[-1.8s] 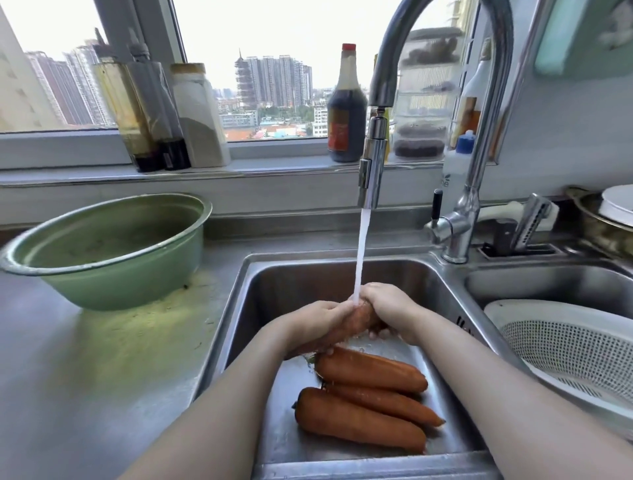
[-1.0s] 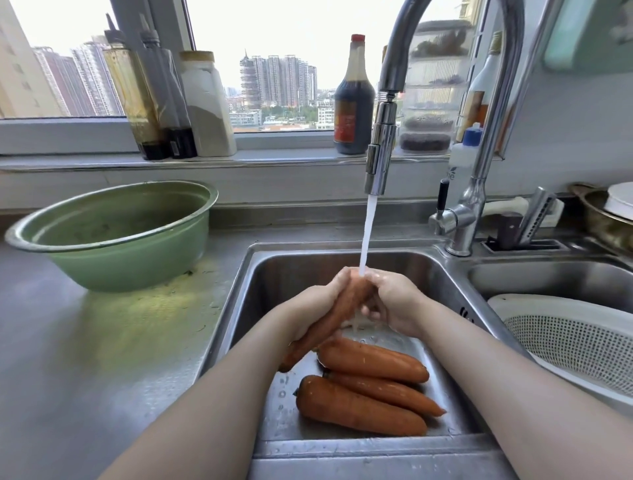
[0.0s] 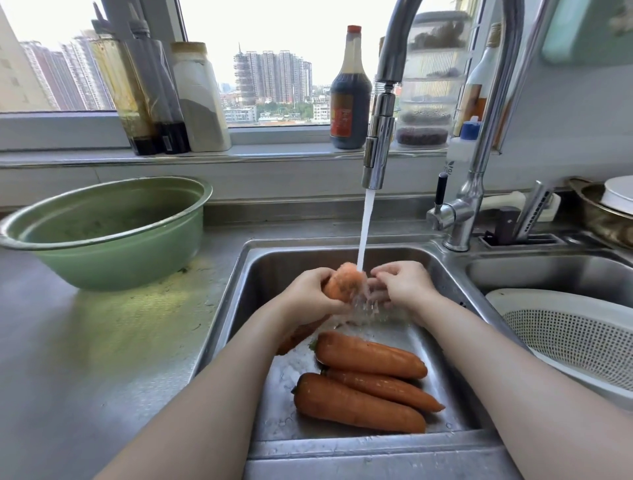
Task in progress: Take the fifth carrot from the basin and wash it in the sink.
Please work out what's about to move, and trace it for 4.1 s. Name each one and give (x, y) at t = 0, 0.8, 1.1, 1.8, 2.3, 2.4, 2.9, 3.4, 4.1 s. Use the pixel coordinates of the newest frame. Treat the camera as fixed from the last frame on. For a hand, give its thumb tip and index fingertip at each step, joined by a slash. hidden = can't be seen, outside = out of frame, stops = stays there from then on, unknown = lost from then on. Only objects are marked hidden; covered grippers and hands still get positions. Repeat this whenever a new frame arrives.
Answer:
orange carrot: (331, 295) (365, 305) (375, 312) (363, 300) (361, 294) (363, 296) (384, 307) (384, 317) (377, 307)
left hand: (350, 310)/(347, 285) (353, 258)/(347, 250) (337, 256)/(349, 263) (342, 270)/(339, 264) (347, 279)/(346, 262) (348, 265)/(345, 259) (359, 262)/(363, 257) (355, 255)/(359, 255) (343, 243)/(351, 249)
right hand: (378, 275)/(369, 278) (350, 254)/(330, 286) (347, 285)/(350, 298) (359, 273)/(355, 302) (364, 269)/(357, 290) (363, 272)/(361, 306) (362, 265)/(352, 297) (364, 260)/(350, 304) (352, 262)/(345, 291)

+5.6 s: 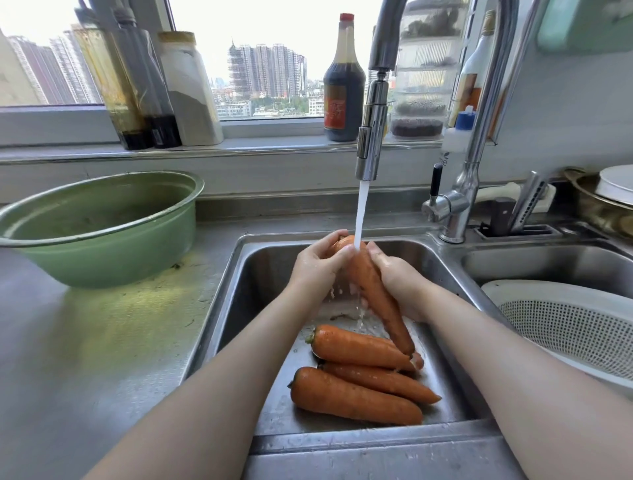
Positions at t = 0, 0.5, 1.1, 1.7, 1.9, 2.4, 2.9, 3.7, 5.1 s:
orange carrot: (378, 296) (380, 297) (379, 308) (376, 311) (379, 310) (381, 313) (379, 311) (357, 304) (363, 304)
left hand: (356, 248)/(354, 231) (362, 254)/(361, 228) (357, 258)/(364, 242) (347, 274)/(348, 246) (351, 270)/(352, 243) (353, 272)/(354, 245) (351, 272)/(352, 246) (339, 258)/(338, 247) (340, 256)/(339, 243)
right hand: (368, 239)/(346, 280) (374, 233)/(344, 273) (363, 247)/(342, 274) (353, 270)/(339, 287) (351, 259)/(337, 281) (353, 272)/(338, 290) (350, 266)/(338, 290) (345, 267)/(340, 263) (350, 259)/(335, 272)

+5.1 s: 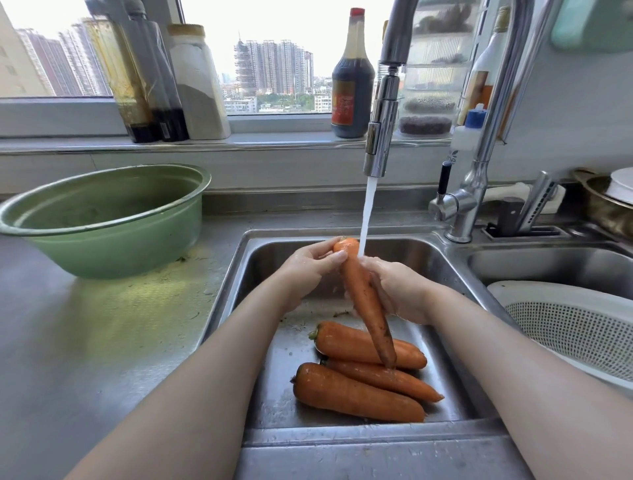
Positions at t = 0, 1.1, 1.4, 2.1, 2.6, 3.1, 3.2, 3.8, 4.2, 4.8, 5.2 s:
orange carrot: (367, 301) (378, 306) (376, 305) (369, 309) (365, 306) (381, 306) (379, 300) (379, 298) (370, 296) (373, 304) (366, 306)
left hand: (345, 253)/(344, 240) (347, 255)/(349, 246) (347, 256)/(349, 248) (353, 250)/(345, 252) (342, 247)/(344, 245) (352, 255)/(357, 243) (350, 245)/(355, 237) (355, 245)/(358, 232) (350, 237)/(361, 232) (354, 234)/(355, 234) (353, 252)/(339, 241)
right hand: (355, 256)/(340, 269) (356, 263)/(346, 283) (356, 263)/(344, 278) (351, 267)/(339, 285) (356, 275)/(344, 285) (367, 241)/(341, 280) (365, 244)/(342, 271) (369, 237)/(346, 283) (361, 240)/(342, 256) (351, 241)/(336, 265) (354, 247)/(339, 243)

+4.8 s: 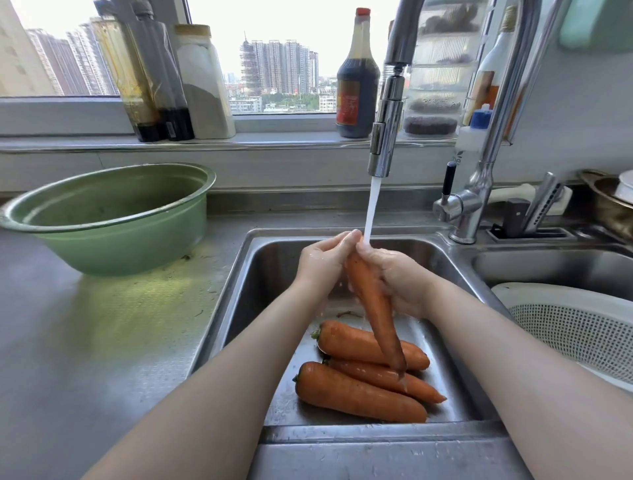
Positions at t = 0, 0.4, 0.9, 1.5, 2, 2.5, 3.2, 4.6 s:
orange carrot: (376, 305) (369, 307) (344, 299) (344, 293) (344, 299) (329, 296) (336, 303) (335, 307)
left hand: (357, 234)/(358, 234) (356, 252)/(343, 241) (353, 241)/(360, 257) (364, 258)/(361, 246) (369, 275)/(362, 249) (356, 275)/(361, 269) (367, 282)/(364, 275) (361, 290)/(360, 286)
right hand: (354, 241)/(339, 265) (357, 247)/(343, 243) (352, 264)/(349, 232) (359, 236)/(360, 230) (358, 237)/(357, 241) (354, 239)/(351, 243) (375, 231)/(360, 244) (369, 246)/(356, 260)

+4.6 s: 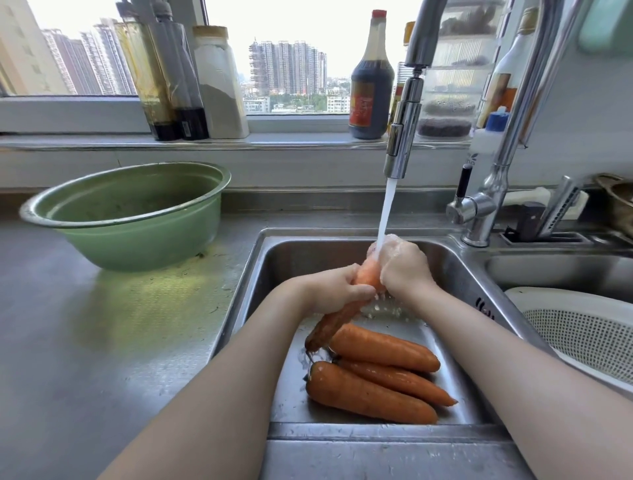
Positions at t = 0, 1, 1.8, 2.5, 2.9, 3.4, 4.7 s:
orange carrot: (347, 307) (355, 302) (352, 302) (353, 295) (355, 291) (360, 283) (372, 287)
left hand: (374, 291)/(372, 286) (384, 288)/(376, 267) (370, 291)/(374, 280) (392, 284)/(373, 259) (375, 291)/(376, 278) (355, 295)/(364, 287) (364, 252)/(361, 252)
right hand: (381, 247)/(368, 260) (388, 232)/(380, 253) (358, 249)/(366, 250) (397, 225)/(379, 240) (376, 242)/(381, 246) (368, 274)/(369, 270) (374, 285)/(363, 296)

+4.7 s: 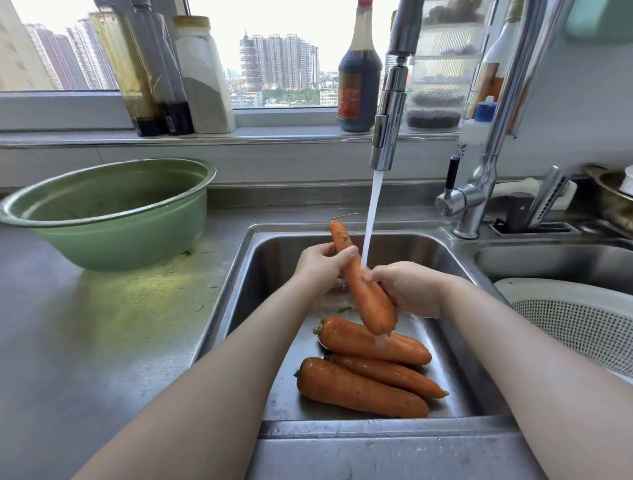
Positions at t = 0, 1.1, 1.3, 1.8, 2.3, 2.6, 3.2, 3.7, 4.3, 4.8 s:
orange carrot: (362, 282) (360, 274) (358, 272) (358, 275) (352, 272) (353, 269) (353, 259) (355, 299) (344, 309) (327, 307)
left hand: (353, 247)/(350, 247) (353, 236)/(338, 237) (348, 236)/(338, 238) (352, 241)/(342, 235) (350, 233)/(336, 231) (345, 234)/(342, 231) (353, 245)/(353, 240) (378, 284)/(371, 277) (354, 294)/(360, 295) (347, 285)/(351, 284)
right hand: (364, 279)/(353, 290) (361, 268)/(347, 283) (363, 270)/(349, 283) (360, 275)/(351, 286) (353, 271)/(349, 279) (362, 273)/(352, 275) (348, 271)/(351, 273) (379, 265)/(374, 268) (372, 238)/(362, 256) (359, 252)/(349, 255)

